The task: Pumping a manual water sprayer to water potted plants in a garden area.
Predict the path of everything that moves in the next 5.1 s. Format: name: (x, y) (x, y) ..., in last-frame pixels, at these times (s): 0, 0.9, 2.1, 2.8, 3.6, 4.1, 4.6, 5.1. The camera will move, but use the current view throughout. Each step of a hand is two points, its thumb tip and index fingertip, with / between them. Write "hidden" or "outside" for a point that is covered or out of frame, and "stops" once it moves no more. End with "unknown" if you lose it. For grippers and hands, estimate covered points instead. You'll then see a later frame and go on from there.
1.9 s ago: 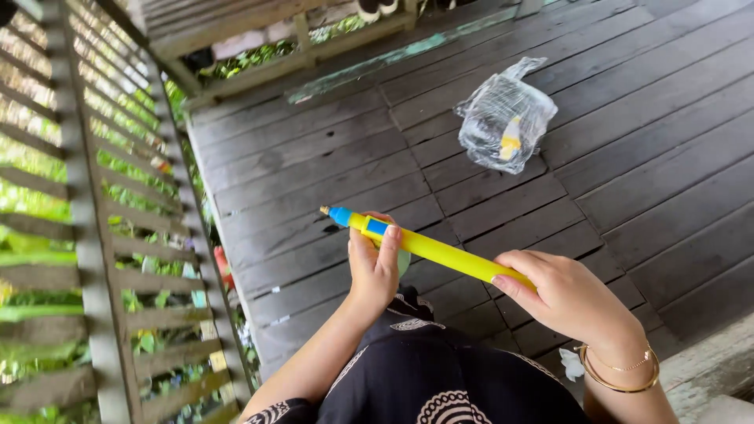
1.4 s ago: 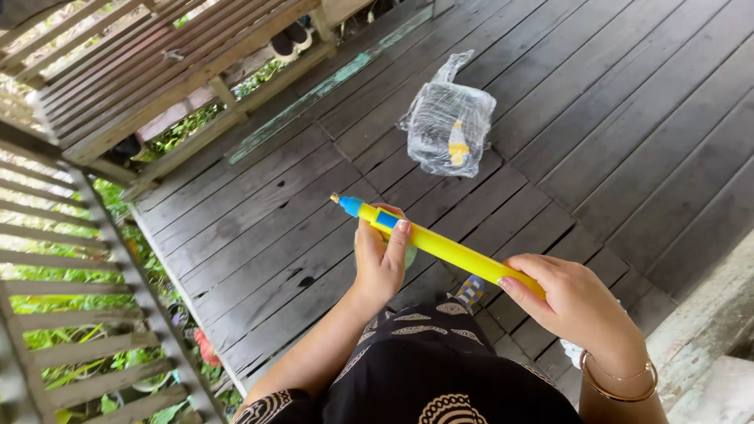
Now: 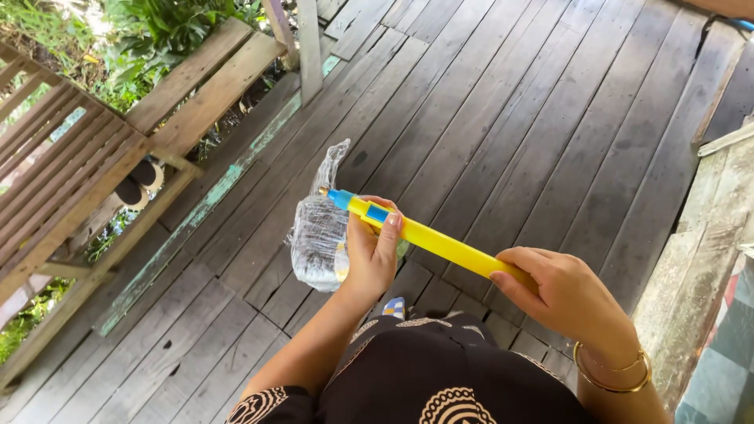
yellow and blue pump sprayer: (434, 241) (614, 20) outside outside outside outside outside outside
left hand: (395, 214)/(392, 207) outside outside outside outside outside outside outside
right hand: (497, 278)/(501, 274) (673, 50)/(668, 54) outside outside outside outside outside outside

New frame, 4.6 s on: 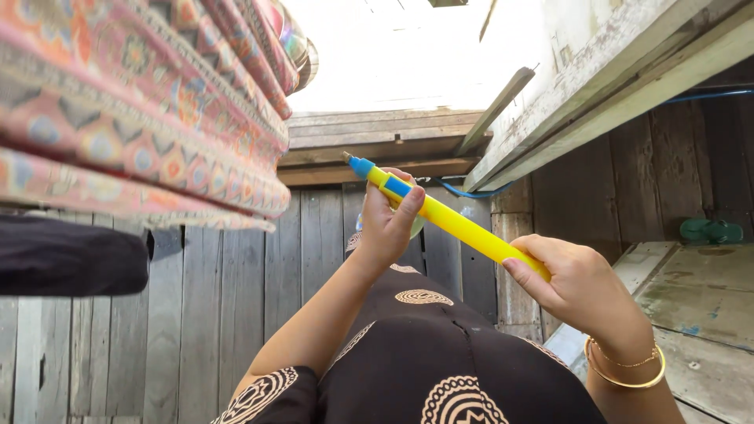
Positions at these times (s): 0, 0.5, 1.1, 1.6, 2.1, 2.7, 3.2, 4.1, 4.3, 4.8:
yellow and blue pump sprayer: (448, 219) (427, 42) outside outside outside outside outside outside outside outside
left hand: (420, 192)/(409, 179) (406, 11)/(399, 8) outside outside outside outside outside outside outside outside
right hand: (511, 263)/(510, 261) (483, 83)/(475, 79) outside outside outside outside outside outside outside outside

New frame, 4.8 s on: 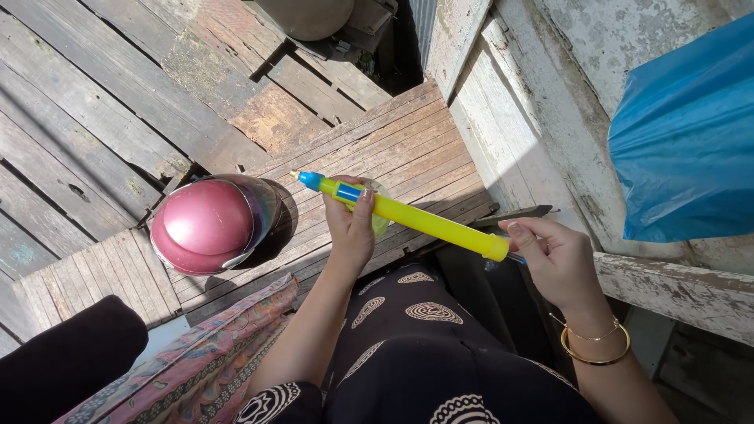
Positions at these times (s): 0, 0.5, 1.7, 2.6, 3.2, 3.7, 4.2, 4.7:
yellow and blue pump sprayer: (405, 214) (405, 218) (444, 236) (447, 222) (453, 218) (456, 224) (446, 231) (467, 225)
left hand: (368, 192)/(357, 183) (364, 191)/(352, 183) (422, 197)/(412, 182) (428, 165)/(431, 163) (436, 163)/(438, 163) (437, 167)/(439, 167) (425, 174)/(429, 172) (451, 170)/(453, 172)
right hand: (514, 229)/(505, 222) (532, 237)/(524, 237) (482, 262)/(462, 254) (455, 229)/(434, 226) (461, 227)/(441, 228) (463, 229)/(443, 233) (452, 234)/(433, 237) (474, 231)/(454, 232)

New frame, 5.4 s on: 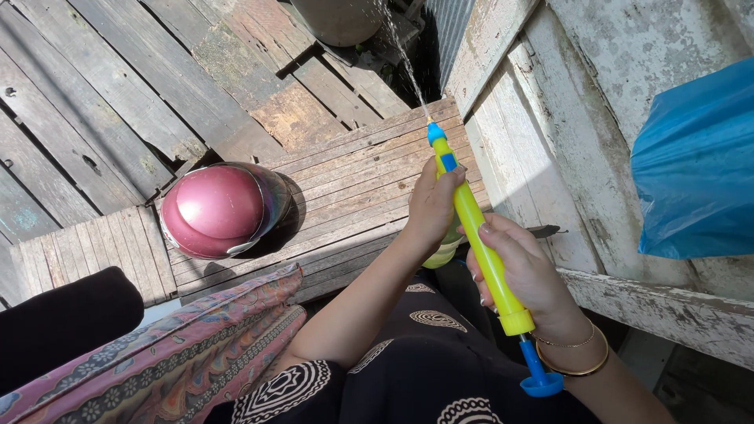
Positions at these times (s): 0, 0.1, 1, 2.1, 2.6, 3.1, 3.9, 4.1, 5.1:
yellow and blue pump sprayer: (474, 225) (466, 225) (456, 223) (486, 220) (461, 226) (483, 226) (453, 229) (449, 229) (459, 237)
left hand: (462, 171)/(461, 173) (453, 170)/(453, 172) (441, 169)/(443, 171) (476, 162)/(472, 167) (446, 171)/(444, 174) (475, 171)/(471, 173) (437, 174)/(435, 176) (432, 175)/(431, 178) (440, 182)/(437, 181)
right hand: (482, 226)/(462, 232) (474, 227)/(453, 232) (465, 226)/(444, 231) (496, 223)/(472, 224) (470, 229)/(447, 231) (493, 232)/(470, 232) (463, 232)/(441, 234) (459, 233)/(437, 235) (469, 242)/(446, 243)

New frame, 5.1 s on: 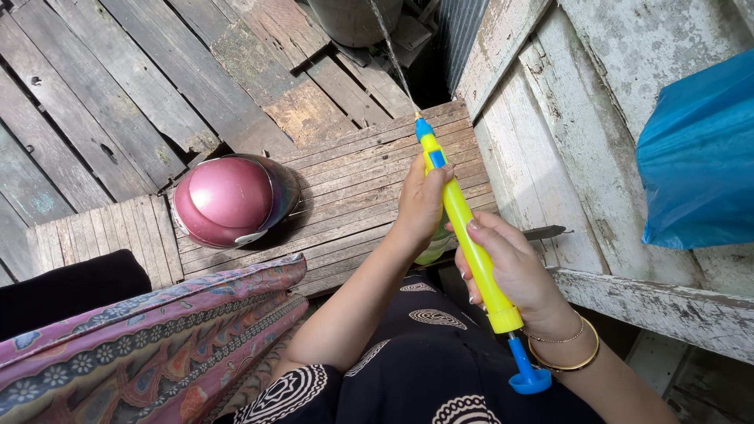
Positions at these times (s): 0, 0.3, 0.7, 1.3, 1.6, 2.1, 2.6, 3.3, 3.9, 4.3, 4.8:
yellow and blue pump sprayer: (462, 221) (448, 223) (474, 221) (471, 226) (458, 226) (484, 227) (479, 229) (473, 226) (490, 229) (465, 233) (471, 236)
left hand: (446, 168)/(443, 168) (432, 172)/(430, 169) (460, 169)/(457, 168) (457, 175)/(453, 173) (441, 176)/(438, 174) (473, 175)/(468, 174) (465, 176)/(461, 175) (460, 174)/(455, 175) (480, 179)/(473, 177) (449, 182)/(446, 180) (454, 178)/(450, 180)
right hand: (472, 224)/(449, 226) (456, 226)/(434, 227) (483, 227)/(460, 227) (481, 231)/(456, 232) (469, 232)/(445, 232) (494, 232)/(470, 231) (489, 231)/(466, 233) (481, 230)/(458, 230) (500, 234)/(476, 236) (474, 236)/(451, 239) (480, 244)/(456, 244)

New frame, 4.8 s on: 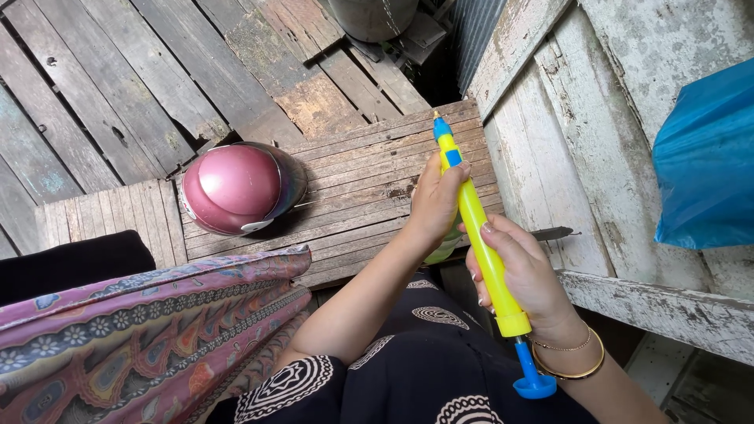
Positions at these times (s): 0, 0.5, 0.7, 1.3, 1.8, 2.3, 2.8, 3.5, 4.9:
yellow and blue pump sprayer: (476, 221) (487, 270) (495, 305) (493, 423) outside outside outside outside outside
left hand: (461, 164)/(457, 167) (470, 215)/(467, 209) (474, 261)/(472, 248) (454, 411)/(449, 378) outside outside outside outside outside
right hand: (485, 228)/(461, 228) (501, 282)/(472, 275) (511, 321)/(481, 312) outside outside outside outside outside outside

